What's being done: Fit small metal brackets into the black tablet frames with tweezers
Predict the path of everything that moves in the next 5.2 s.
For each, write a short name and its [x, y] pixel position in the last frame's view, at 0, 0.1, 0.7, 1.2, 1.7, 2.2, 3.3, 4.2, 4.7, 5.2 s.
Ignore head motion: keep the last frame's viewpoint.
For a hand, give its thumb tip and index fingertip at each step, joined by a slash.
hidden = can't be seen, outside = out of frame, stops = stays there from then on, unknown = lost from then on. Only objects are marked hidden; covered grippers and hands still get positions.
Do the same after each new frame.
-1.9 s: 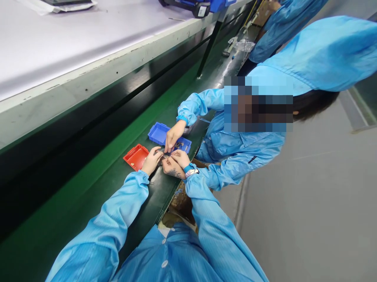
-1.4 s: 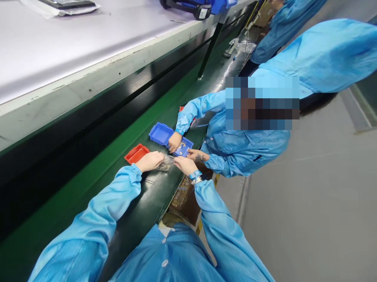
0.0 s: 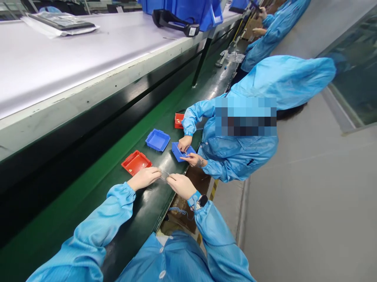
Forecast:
clear zip bag of small parts: [164, 177] [164, 176] [167, 174] [165, 176] [165, 176] [165, 178] [166, 169] [166, 168] stops
left hand: [159, 177]/[160, 177] [159, 177]/[160, 177] [161, 172]/[162, 171] [160, 173]/[161, 173] [160, 174]/[161, 173] [160, 174]/[160, 175] [161, 167]/[163, 166] [162, 167]/[162, 167] [162, 164]/[162, 165] [162, 163]/[162, 163]
right hand: [168, 183]/[168, 182] [169, 183]/[169, 180] [174, 175]/[173, 174] [174, 177]/[172, 175] [174, 177]/[172, 176] [174, 177]/[172, 176] [172, 173]/[169, 168] [173, 169]/[171, 169] [174, 167]/[172, 166] [174, 166]/[172, 166]

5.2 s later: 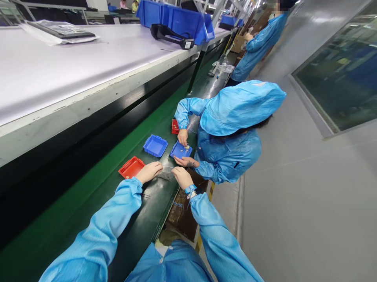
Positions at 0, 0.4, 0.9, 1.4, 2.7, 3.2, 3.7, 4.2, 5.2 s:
left hand: [162, 170]/[162, 171] [162, 169]/[162, 169] [162, 168]/[163, 168] [160, 169]/[161, 169] [164, 173]/[165, 174] [164, 171]/[164, 173] [163, 171]/[165, 173] [162, 172]/[163, 174] [156, 179]/[157, 178]
right hand: [173, 173]/[171, 172] [174, 171]/[172, 170] [174, 169]/[172, 170] [171, 170]/[168, 170] [177, 173]/[173, 173] [176, 172]/[174, 172] [176, 171]/[173, 172] [174, 172]/[172, 172] [172, 181]/[171, 180]

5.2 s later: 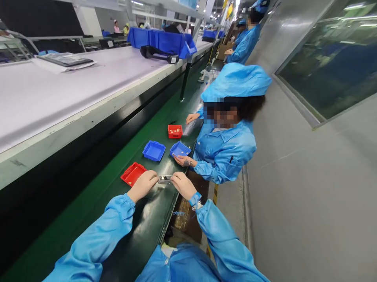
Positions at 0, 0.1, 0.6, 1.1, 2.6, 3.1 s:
clear zip bag of small parts: [165, 179] [164, 184] [156, 212] [159, 207] [161, 243] [170, 252]
left hand: [156, 181]/[158, 180] [153, 185]/[155, 183] [138, 212]/[134, 200] [159, 217]/[157, 203] [147, 251]/[149, 256] [156, 261]/[157, 264]
right hand: [172, 181]/[171, 181] [173, 184]/[172, 184] [171, 202]/[171, 191] [168, 189]/[169, 179] [182, 231]/[182, 233] [181, 242]/[180, 244]

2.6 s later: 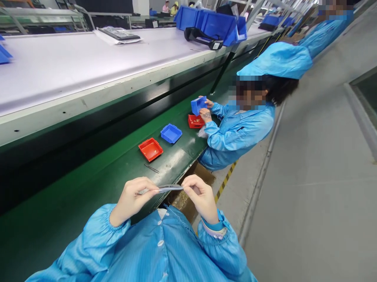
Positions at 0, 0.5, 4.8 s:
clear zip bag of small parts: [167, 189] [172, 196] [168, 211]
left hand: [155, 191]/[156, 193] [160, 198]/[161, 199] [151, 210]/[150, 208]
right hand: [185, 187]/[185, 189] [182, 194]/[181, 194] [181, 197]/[184, 190]

